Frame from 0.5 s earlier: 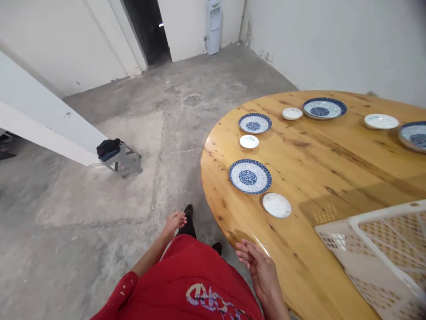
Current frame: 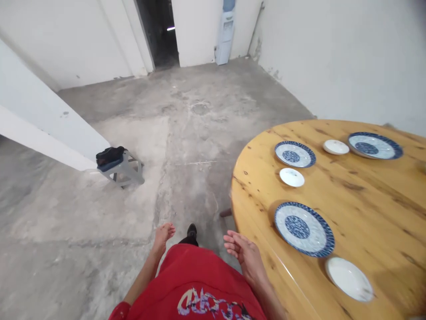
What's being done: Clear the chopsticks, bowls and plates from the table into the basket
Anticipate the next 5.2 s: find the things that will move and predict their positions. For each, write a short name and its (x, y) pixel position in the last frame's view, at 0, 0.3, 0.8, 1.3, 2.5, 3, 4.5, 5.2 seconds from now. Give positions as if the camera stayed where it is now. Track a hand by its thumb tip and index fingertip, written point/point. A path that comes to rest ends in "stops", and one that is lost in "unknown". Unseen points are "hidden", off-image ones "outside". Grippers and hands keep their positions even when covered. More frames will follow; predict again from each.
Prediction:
blue and white patterned plate: outside outside outside outside outside outside outside (402, 135)
left hand: (171, 224)/(173, 224) (173, 187)/(174, 190) (196, 146)/(193, 152) (201, 133)/(199, 137) (292, 99)/(286, 104) (390, 94)/(379, 101) outside (425, 124)/(425, 118)
right hand: (230, 235)/(229, 233) (209, 195)/(209, 199) (225, 145)/(223, 150) (246, 130)/(243, 136) unknown

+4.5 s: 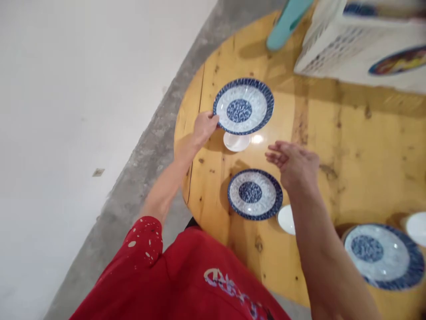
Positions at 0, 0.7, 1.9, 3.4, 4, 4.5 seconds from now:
blue and white patterned plate: (243, 107) (256, 193) (255, 195) (421, 288) (399, 263) (386, 254)
left hand: (218, 117)/(218, 121) (230, 190)/(222, 195) (233, 189)/(224, 194) (378, 267)/(374, 277) (371, 249)/(356, 245) (364, 243)/(348, 231)
right hand: (278, 146)/(277, 147) (282, 208)/(278, 209) (278, 206)/(279, 208) outside outside/(420, 281) (422, 273)/(412, 269)

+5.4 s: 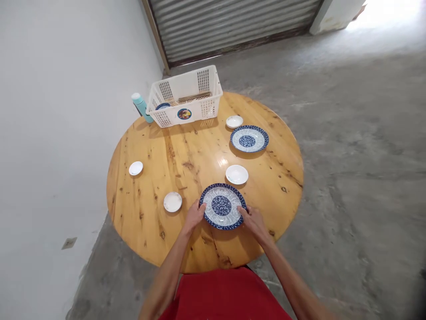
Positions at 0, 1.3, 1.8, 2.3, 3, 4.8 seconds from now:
blue and white patterned plate: (222, 206) (292, 244) (385, 223) (365, 175) (279, 131) (254, 138)
left hand: (206, 202)/(207, 204) (259, 230)/(257, 227) (347, 225)/(333, 220) unknown
right hand: (238, 206)/(243, 215) (324, 257)/(330, 275) outside (399, 170)/(411, 181) (293, 123)/(298, 127) (256, 129)/(260, 133)

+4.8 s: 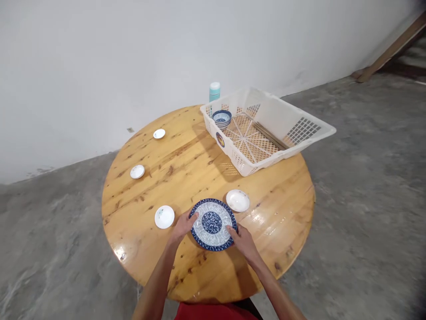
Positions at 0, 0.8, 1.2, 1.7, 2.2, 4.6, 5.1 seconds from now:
blue and white patterned plate: (212, 224) (234, 263) (246, 272) (281, 243) (314, 206) (251, 148) (251, 149)
left hand: (200, 213)/(202, 211) (215, 254)/(215, 241) (222, 260)/(226, 251) (266, 247)/(260, 228) (310, 229)/(293, 205) (250, 141)/(240, 147) (254, 181)/(252, 187)
right hand: (226, 224)/(228, 232) (260, 266)/(259, 274) (273, 282)/(272, 287) (312, 234)/(312, 246) (352, 193)/(350, 204) (260, 147)/(262, 144) unknown

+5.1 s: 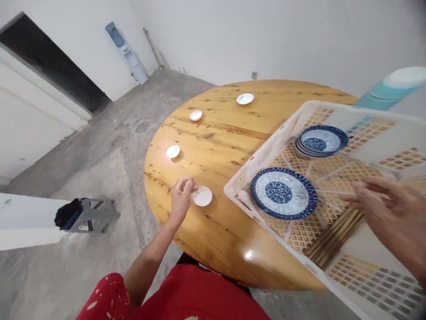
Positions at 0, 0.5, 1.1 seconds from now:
left hand: (192, 180)/(193, 184) (144, 206)/(150, 213) (109, 229)/(115, 236)

